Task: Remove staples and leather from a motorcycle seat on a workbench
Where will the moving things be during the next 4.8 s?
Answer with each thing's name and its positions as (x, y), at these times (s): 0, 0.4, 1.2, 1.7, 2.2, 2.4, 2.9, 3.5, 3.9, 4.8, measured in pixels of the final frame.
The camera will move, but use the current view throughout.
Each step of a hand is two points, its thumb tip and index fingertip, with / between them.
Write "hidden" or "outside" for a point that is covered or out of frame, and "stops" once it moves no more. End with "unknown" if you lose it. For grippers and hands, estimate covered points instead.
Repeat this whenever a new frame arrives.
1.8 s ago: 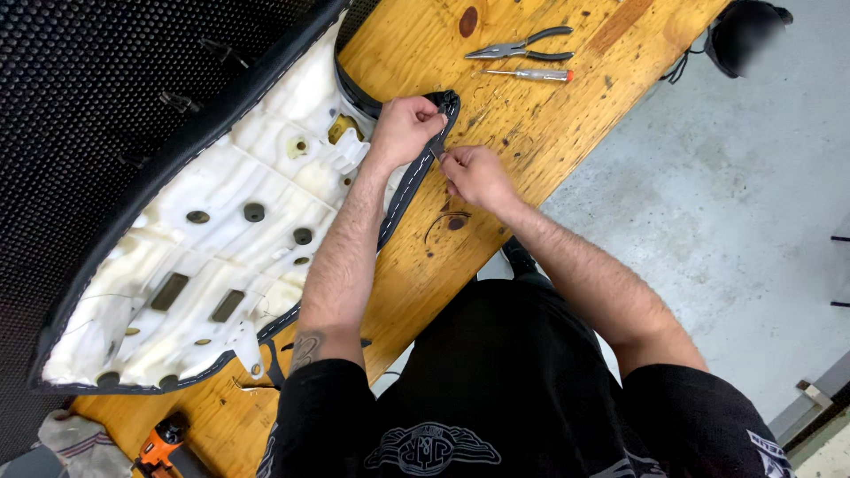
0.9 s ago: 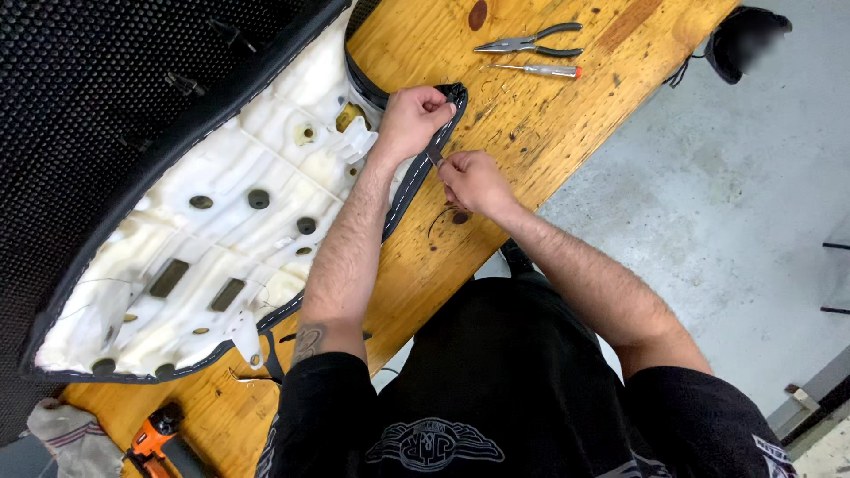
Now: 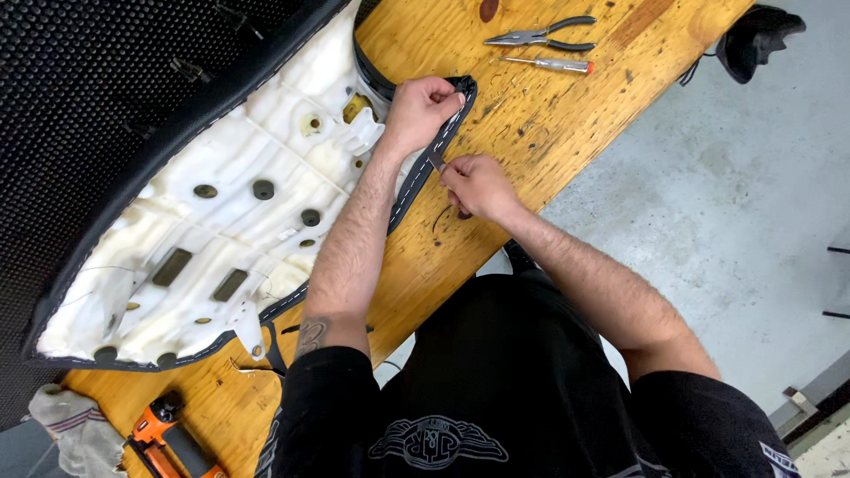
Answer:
small flat-bladed knife: (437, 163) (434, 167) (426, 183) (419, 192) (413, 196) (414, 197) (417, 196) (415, 192) (417, 191) (415, 203)
short white-backed leather strip: (457, 106) (456, 108) (451, 121) (449, 123) (444, 126) (445, 126) (420, 160) (392, 199) (378, 247) (378, 247)
left hand: (463, 96)/(454, 107) (463, 95)/(455, 106) (465, 91)/(457, 104) (465, 92)/(459, 102) (463, 87)/(458, 98) (464, 86)/(459, 97) (453, 94)/(447, 103) (396, 213)/(386, 196) (393, 201)/(388, 190) (398, 190)/(395, 186)
right hand: (444, 173)/(445, 192) (438, 175)/(438, 196) (430, 191)/(435, 212) (423, 200)/(428, 221) (420, 206)/(424, 226) (420, 205)/(426, 227) (422, 206)/(424, 224) (424, 200)/(428, 215) (428, 198)/(431, 215) (422, 215)/(425, 220)

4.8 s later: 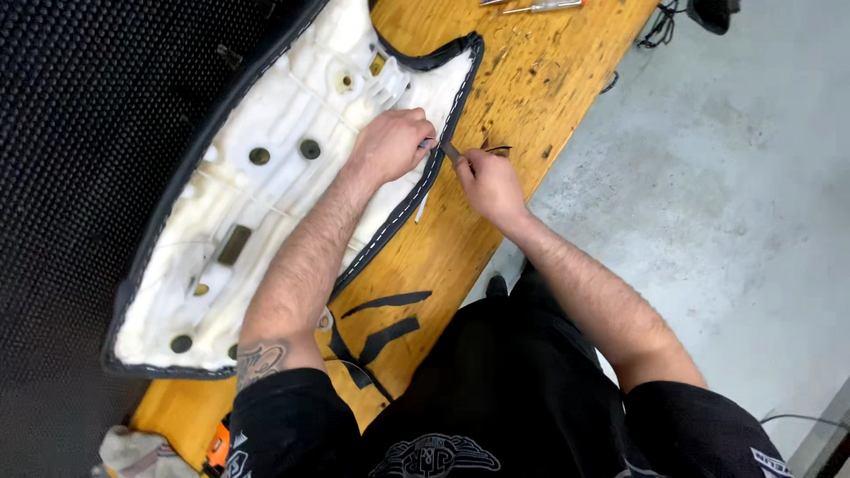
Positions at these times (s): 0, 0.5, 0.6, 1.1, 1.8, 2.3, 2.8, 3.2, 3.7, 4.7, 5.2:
small flat-bladed knife: (450, 153) (450, 151) (449, 152) (444, 160) (441, 165) (438, 174) (431, 184) (427, 189) (425, 191) stops
long black and white leather strip: (429, 143) (431, 142) (430, 142) (433, 139) (433, 133) (434, 130) (435, 129) (434, 128) (433, 139) (437, 161) (439, 165)
left hand: (431, 145)/(428, 143) (435, 142)/(431, 142) (435, 142)/(430, 142) (436, 137)/(430, 137) (439, 135)/(434, 133) (440, 133)/(434, 132) (439, 132)/(434, 130) (440, 131)/(434, 129) (443, 145)/(441, 145) (443, 164)/(445, 159) (443, 163)/(446, 157)
right hand: (460, 162)/(463, 169) (457, 158)/(453, 167) (456, 159)/(454, 169) (450, 171)/(450, 184) (449, 177)/(445, 194) (444, 184)/(444, 202) (432, 195)/(441, 220) (428, 202)/(432, 223) (426, 205)/(431, 222) (425, 206)/(431, 221) (418, 209)/(421, 223)

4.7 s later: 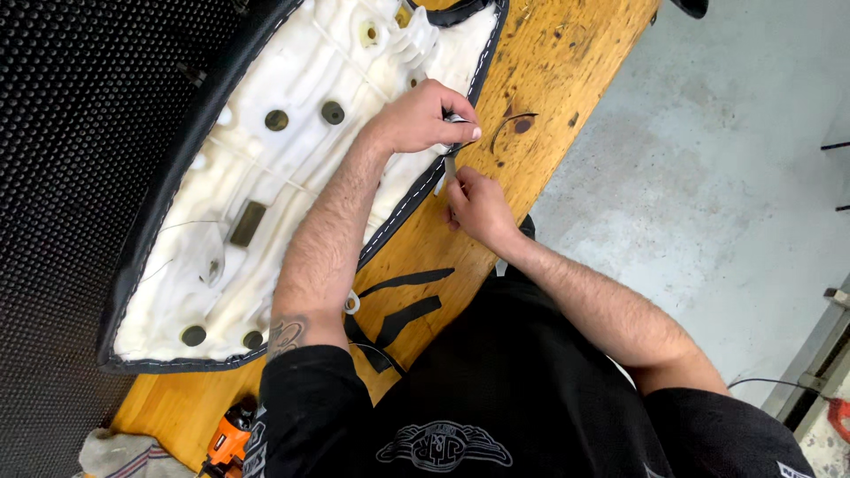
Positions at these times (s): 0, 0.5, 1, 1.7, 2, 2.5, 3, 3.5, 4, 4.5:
small flat-bladed knife: (450, 167) (449, 169) (459, 162) (453, 164) (451, 166) (451, 168) (448, 171) (441, 180) (436, 185) (431, 191)
left hand: (477, 135)/(476, 130) (478, 134)/(478, 128) (478, 134)/(476, 131) (476, 133)/(476, 130) (477, 129)/(474, 129) (478, 122)/(475, 121) (479, 119)/(475, 117) (481, 115)/(475, 114) (479, 106)/(476, 107) (479, 103)/(475, 104)
right hand: (451, 181)/(458, 198) (444, 185)/(448, 200) (462, 175)/(465, 197) (461, 171)/(469, 184) (458, 170)/(470, 186) (457, 174)/(467, 190) (453, 180)/(464, 204) (445, 187)/(456, 211) (442, 191)/(452, 217) (434, 198)/(445, 222)

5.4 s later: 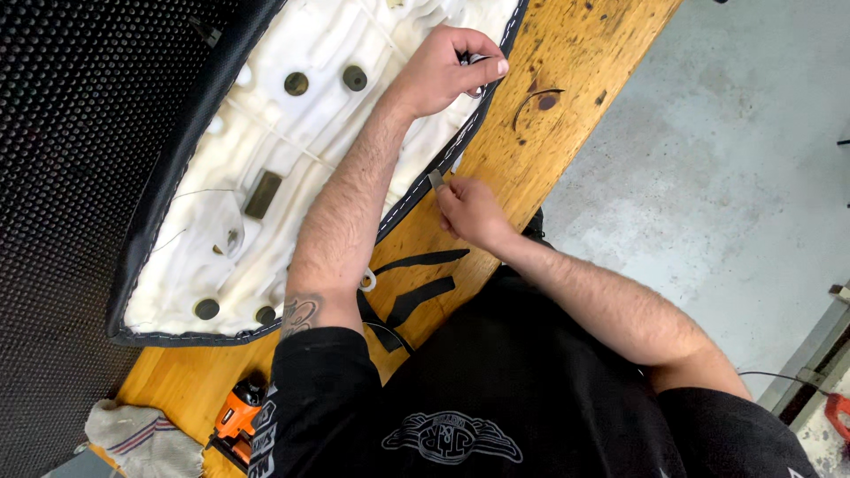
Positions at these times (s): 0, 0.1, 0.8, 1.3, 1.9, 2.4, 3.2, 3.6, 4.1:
small flat-bladed knife: (437, 179) (436, 179) (432, 182) (430, 185) (423, 196) (427, 197) (495, 141) (488, 123) hidden
long black and white leather strip: (485, 93) (486, 92) (483, 92) (482, 94) (482, 94) (481, 90) (441, 252) (450, 265) (450, 265)
left hand: (506, 67)/(503, 66) (505, 65)/(504, 64) (504, 60)/(504, 60) (504, 58)/(503, 58) (504, 55)/(501, 60) (507, 55)/(502, 58) (477, 314)/(465, 318) (356, 275)/(332, 272) (215, 228)/(109, 174)
right hand: (439, 188)/(445, 213) (438, 188)/(444, 215) (437, 194)/(447, 216) (435, 197)/(446, 223) (429, 207)/(438, 228) (434, 207)/(443, 229) (497, 150)/(496, 169) (473, 130)/(483, 146) (508, 120)/(477, 136)

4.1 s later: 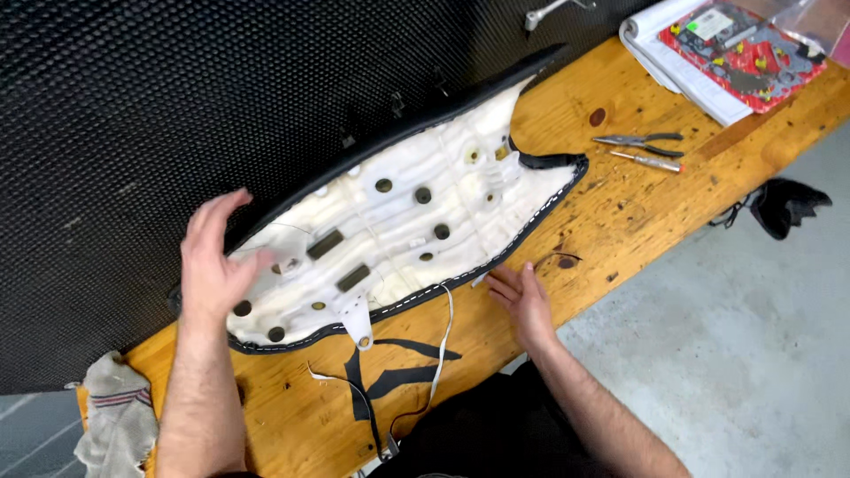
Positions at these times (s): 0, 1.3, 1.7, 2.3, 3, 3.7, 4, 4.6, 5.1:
motorcycle seat with white base and black leather: (379, 219) (435, 178) (430, 173) stops
small flat-bladed knife: hidden (521, 233) (521, 233) (508, 237) (492, 242) (485, 237) (483, 238) (476, 244) (473, 244)
long black and white leather strip: (440, 358) (456, 319) (519, 280) (536, 204) (538, 187) (542, 183) (544, 183) (548, 187) (548, 192)
left hand: (284, 250)/(244, 192) (395, 180)/(358, 146) (475, 248)/(489, 221) (499, 217)/(486, 214) (494, 219)/(484, 217) (486, 220)/(477, 224) (488, 222)/(478, 226) (486, 223)/(479, 229) (480, 223)/(479, 229)
right hand: (530, 262)/(503, 265) (482, 256)/(509, 258) (516, 242)/(540, 243) (539, 278)/(516, 293) (494, 249)/(483, 260) (485, 244)/(478, 253) (481, 245)/(476, 255) (472, 252)/(464, 265) (469, 254)/(462, 265)

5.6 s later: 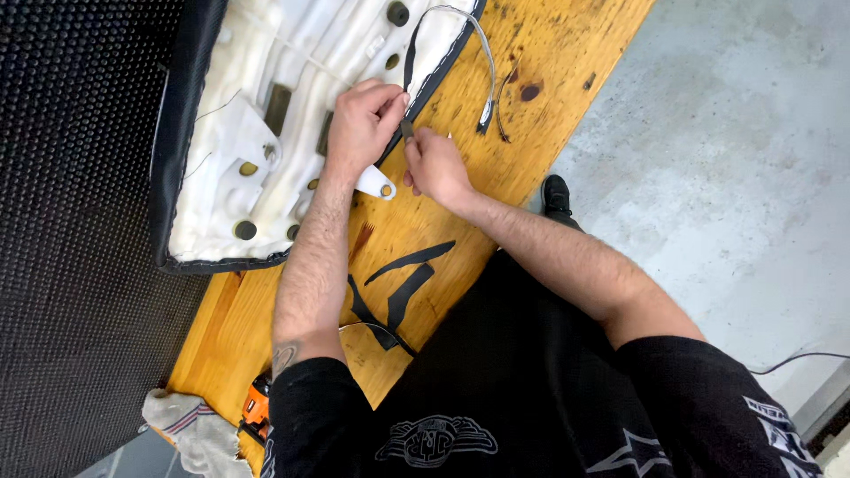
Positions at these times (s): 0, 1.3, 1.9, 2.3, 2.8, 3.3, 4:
small flat-bladed knife: (408, 131) (393, 154) (406, 152) (402, 144) (387, 161) (399, 158) (414, 151)
long black and white leather strip: (458, 12) (465, 16) (464, 19) (466, 23) (462, 25) (465, 20) (506, 32)
left hand: (403, 96)/(401, 107) (406, 94)/(407, 99) (408, 97)/(407, 104) (408, 102)/(407, 114) (404, 95)/(406, 98) (403, 92)/(405, 95) (428, 90)/(426, 96)
right hand: (410, 142)/(412, 157) (394, 165)/(395, 179) (406, 162)/(406, 179) (402, 152)/(404, 171) (397, 187)/(388, 188) (400, 171)/(398, 187) (408, 166)/(407, 184)

